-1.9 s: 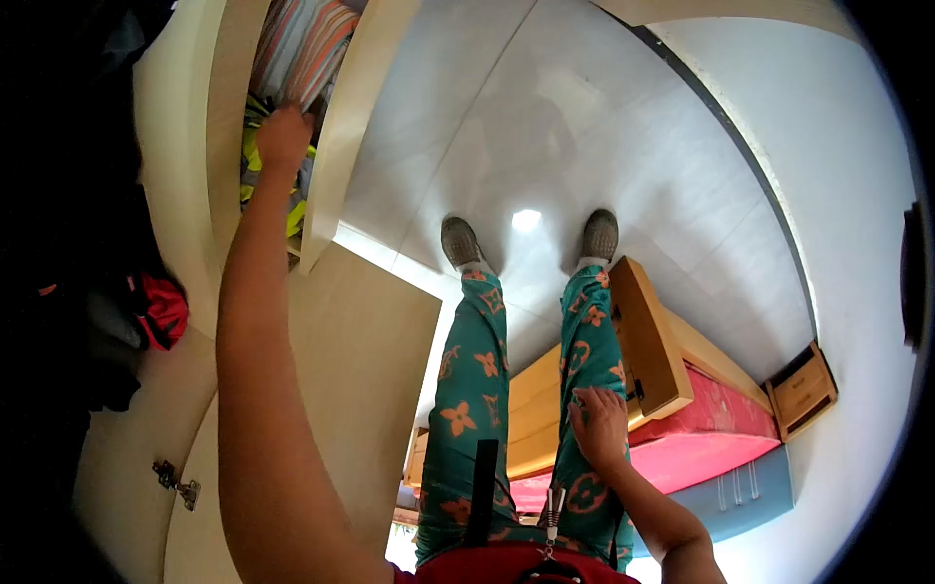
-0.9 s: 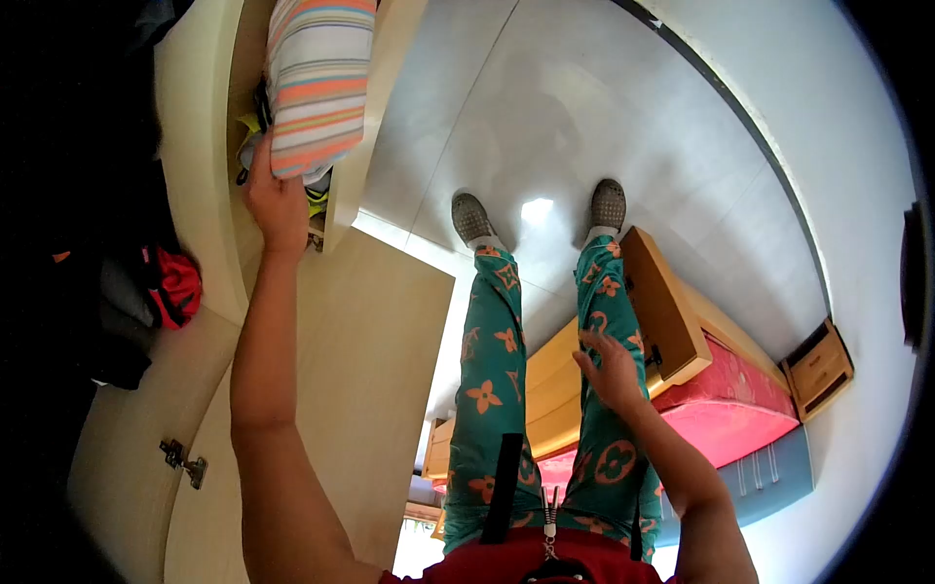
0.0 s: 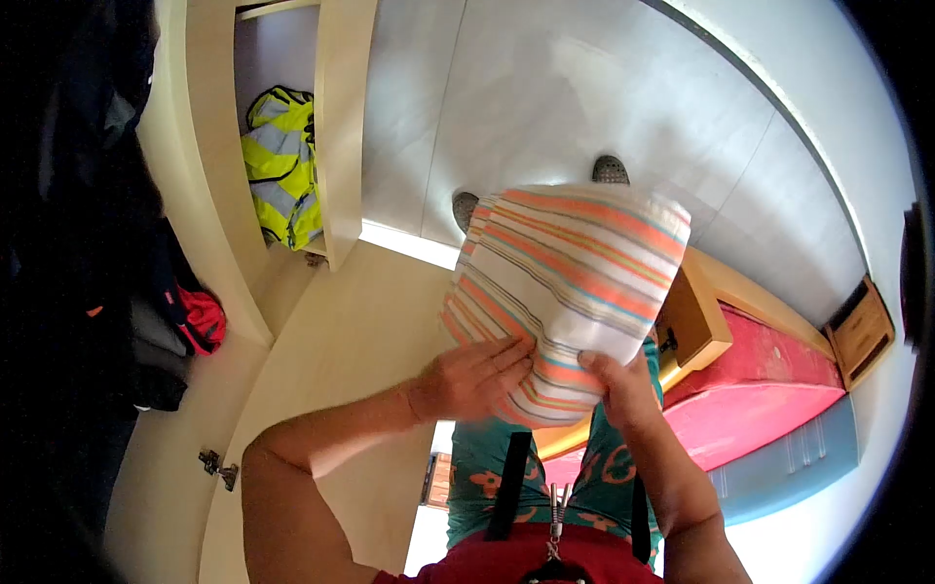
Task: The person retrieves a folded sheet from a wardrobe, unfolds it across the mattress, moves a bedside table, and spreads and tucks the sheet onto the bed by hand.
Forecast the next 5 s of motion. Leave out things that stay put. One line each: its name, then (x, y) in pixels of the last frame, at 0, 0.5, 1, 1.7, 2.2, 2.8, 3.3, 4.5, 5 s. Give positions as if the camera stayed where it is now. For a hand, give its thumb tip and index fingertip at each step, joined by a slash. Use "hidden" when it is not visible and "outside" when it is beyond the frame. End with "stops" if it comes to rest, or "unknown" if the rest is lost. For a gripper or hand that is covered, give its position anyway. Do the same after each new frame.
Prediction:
striped bed sheet: (567, 292) (537, 313) (628, 329) (765, 480) (760, 544) (762, 532) (779, 547) outside outside
light wood drawer: (307, 131) (330, 128) (274, 123) (274, 123) (274, 123) (274, 123) hidden hidden hidden
cream wardrobe door with long handle: (343, 365) (343, 365) (343, 365) (365, 454) hidden hidden hidden hidden hidden
left hand: (510, 395)/(526, 360) (331, 189)/(335, 153) (409, 314)/(405, 292) (430, 507)/(421, 487) unknown
right hand: (584, 360)/(587, 320) (541, 414)/(543, 367) (620, 406)/(628, 367) (728, 533)/(736, 490) (740, 570)/(748, 541) (750, 553)/(751, 526) (771, 565)/(769, 540) outside outside

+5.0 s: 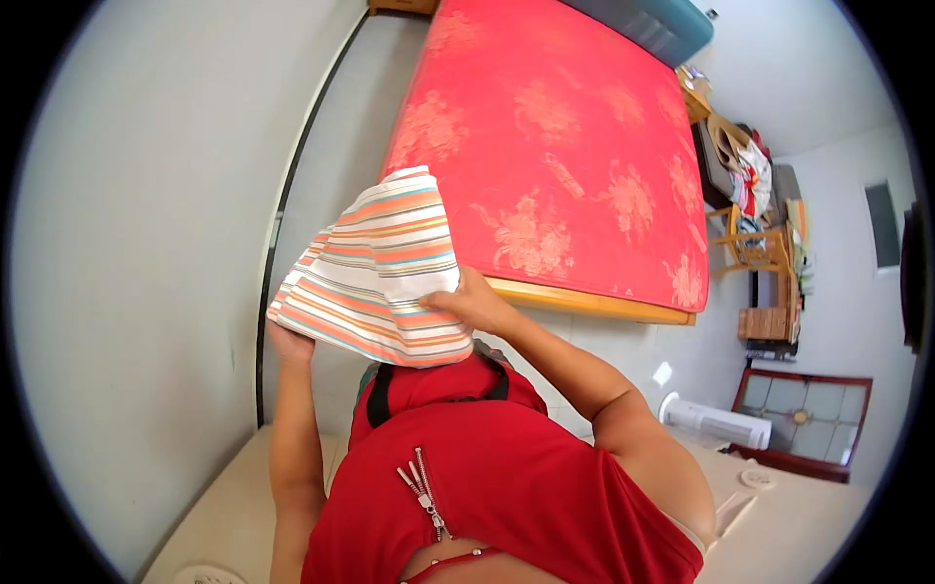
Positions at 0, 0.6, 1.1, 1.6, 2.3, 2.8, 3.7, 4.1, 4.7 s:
striped bed sheet: (380, 274) (593, 192) (589, 204) (548, 203) (571, 218) (709, 109) (674, 173) (698, 167) (666, 175)
left hand: (275, 294)/(293, 275) (540, 203)/(536, 193) (574, 263)/(573, 258) (492, 228)/(482, 233) (491, 244)/(489, 232) outside (594, 119)/(598, 112) (699, 198)/(694, 189) (570, 198)/(572, 195)
right hand: (427, 299)/(421, 275) (642, 214)/(650, 203) (605, 230)/(594, 229) (595, 229)/(583, 233) (644, 229)/(636, 246) (805, 135)/(792, 121) (706, 213)/(708, 210) (674, 224)/(672, 201) (724, 221)/(722, 215)

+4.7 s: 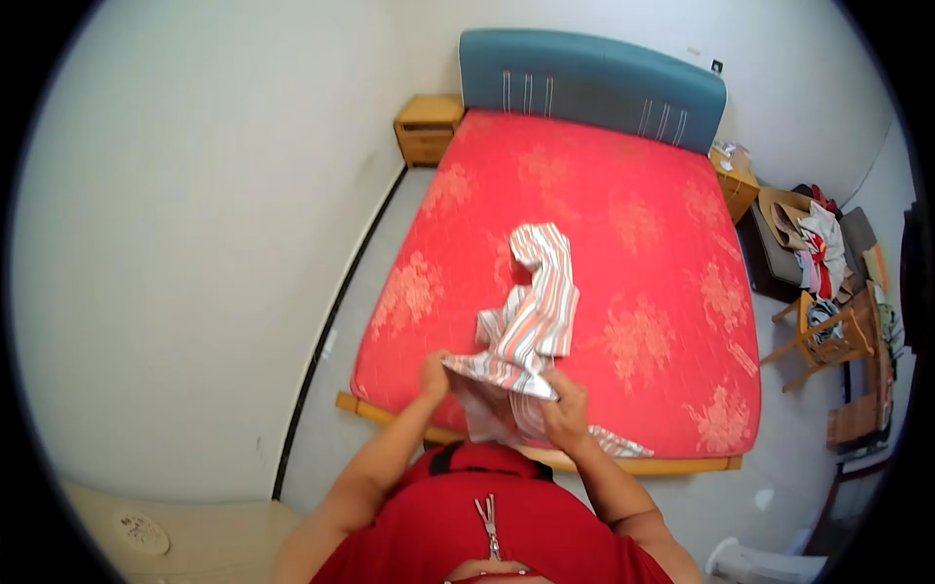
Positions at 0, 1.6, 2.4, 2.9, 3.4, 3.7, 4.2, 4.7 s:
striped bed sheet: (526, 328) (462, 358) (480, 257) (509, 91) (506, 320) (526, 304) (523, 321) (520, 326)
left hand: (445, 363)/(450, 359) (302, 407)/(307, 405) unknown
right hand: (543, 391)/(536, 383) (558, 429)/(557, 406) unknown

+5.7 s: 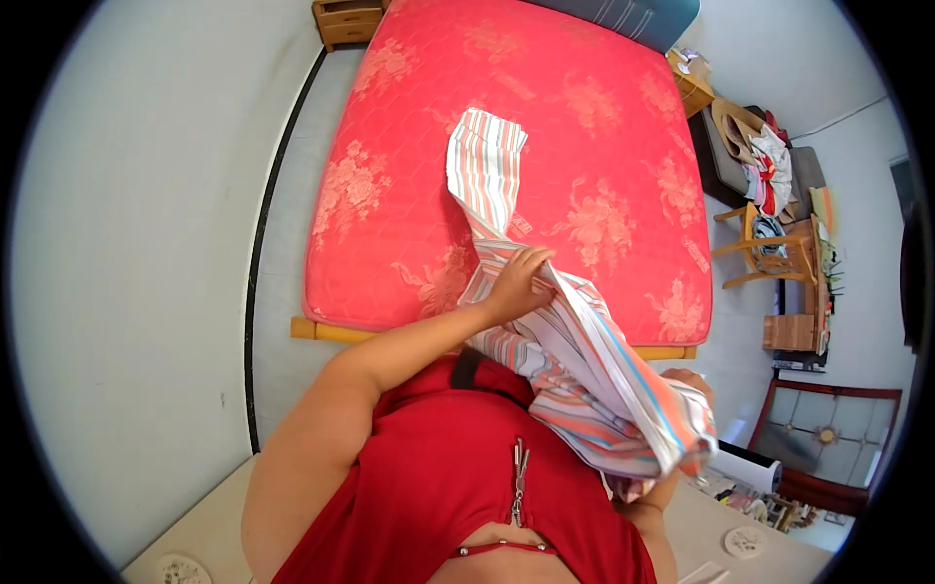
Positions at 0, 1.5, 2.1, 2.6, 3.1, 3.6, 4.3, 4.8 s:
striped bed sheet: (548, 321) (654, 238) (527, 268) (525, 265) (548, 198) (565, 142) (560, 212) (541, 231)
left hand: (550, 290)/(552, 250) outside (295, 267)/(297, 260) (372, 204)/(368, 200) unknown
right hand: (650, 406)/(657, 388) (817, 381)/(819, 360) (790, 364)/(790, 351) (775, 352)/(770, 338) unknown

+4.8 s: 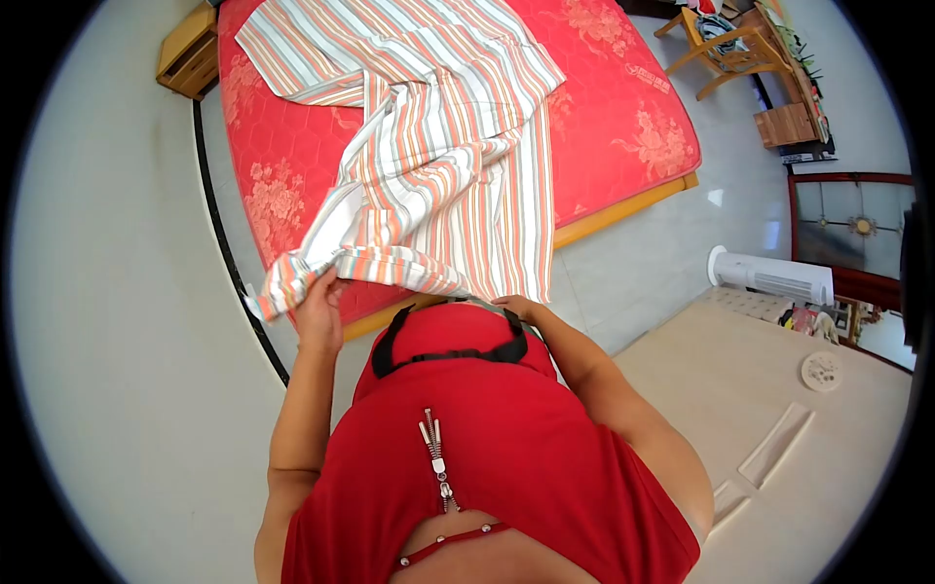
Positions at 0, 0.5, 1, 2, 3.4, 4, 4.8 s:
striped bed sheet: (438, 146) (435, 161) (436, 180) (428, 181) (347, 173) (322, 179) (341, 175)
left hand: (326, 271)/(323, 258) (304, 260)/(305, 250) (352, 311)/(347, 309) (426, 262)/(428, 260) (294, 264)/(310, 241) (281, 245)/(285, 232) (281, 267)/(294, 248)
right hand: (494, 305)/(491, 304) (465, 311)/(461, 305) (472, 294)/(469, 286) (444, 292)/(456, 263) (337, 270)/(335, 234) (333, 224)/(335, 230) (398, 209)/(399, 193)

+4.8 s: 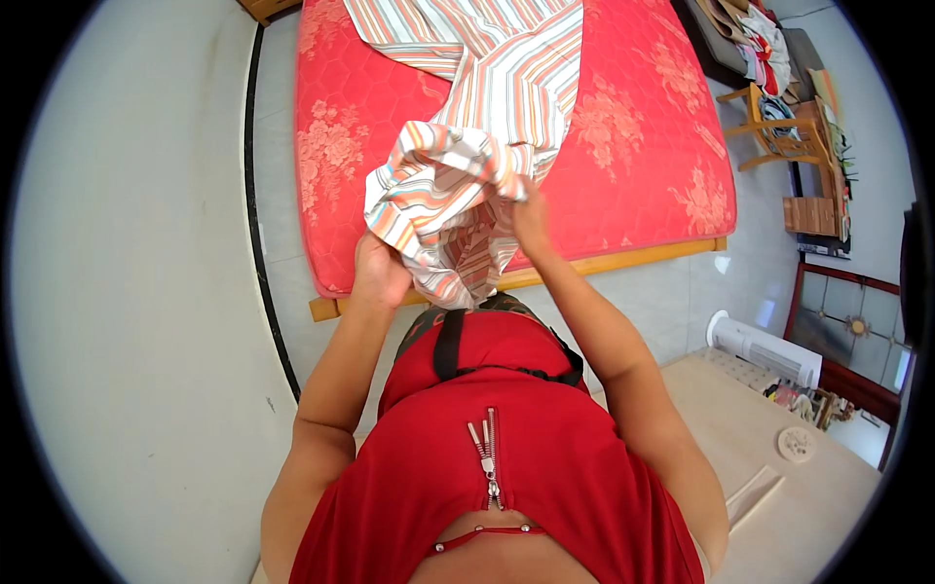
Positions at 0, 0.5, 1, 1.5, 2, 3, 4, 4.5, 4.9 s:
striped bed sheet: (475, 139) (491, 156) (510, 170) (491, 176) (468, 162) (446, 161) (576, 133) (647, 156) (630, 137)
left hand: (382, 212)/(401, 197) (391, 234)/(378, 205) (327, 219)/(327, 213) (282, 226)/(282, 222) (409, 209)/(412, 201) (352, 176)/(361, 177) (453, 259)/(429, 244) (541, 262)/(518, 246) (530, 250)/(506, 238)
right hand: (514, 194)/(514, 177) (636, 150)/(627, 144) (723, 207)/(711, 194) (769, 239)/(753, 219) (447, 226)/(449, 173) (527, 171)/(509, 170) (883, 211)/(878, 198) (830, 284)/(826, 281) (802, 249)/(796, 247)

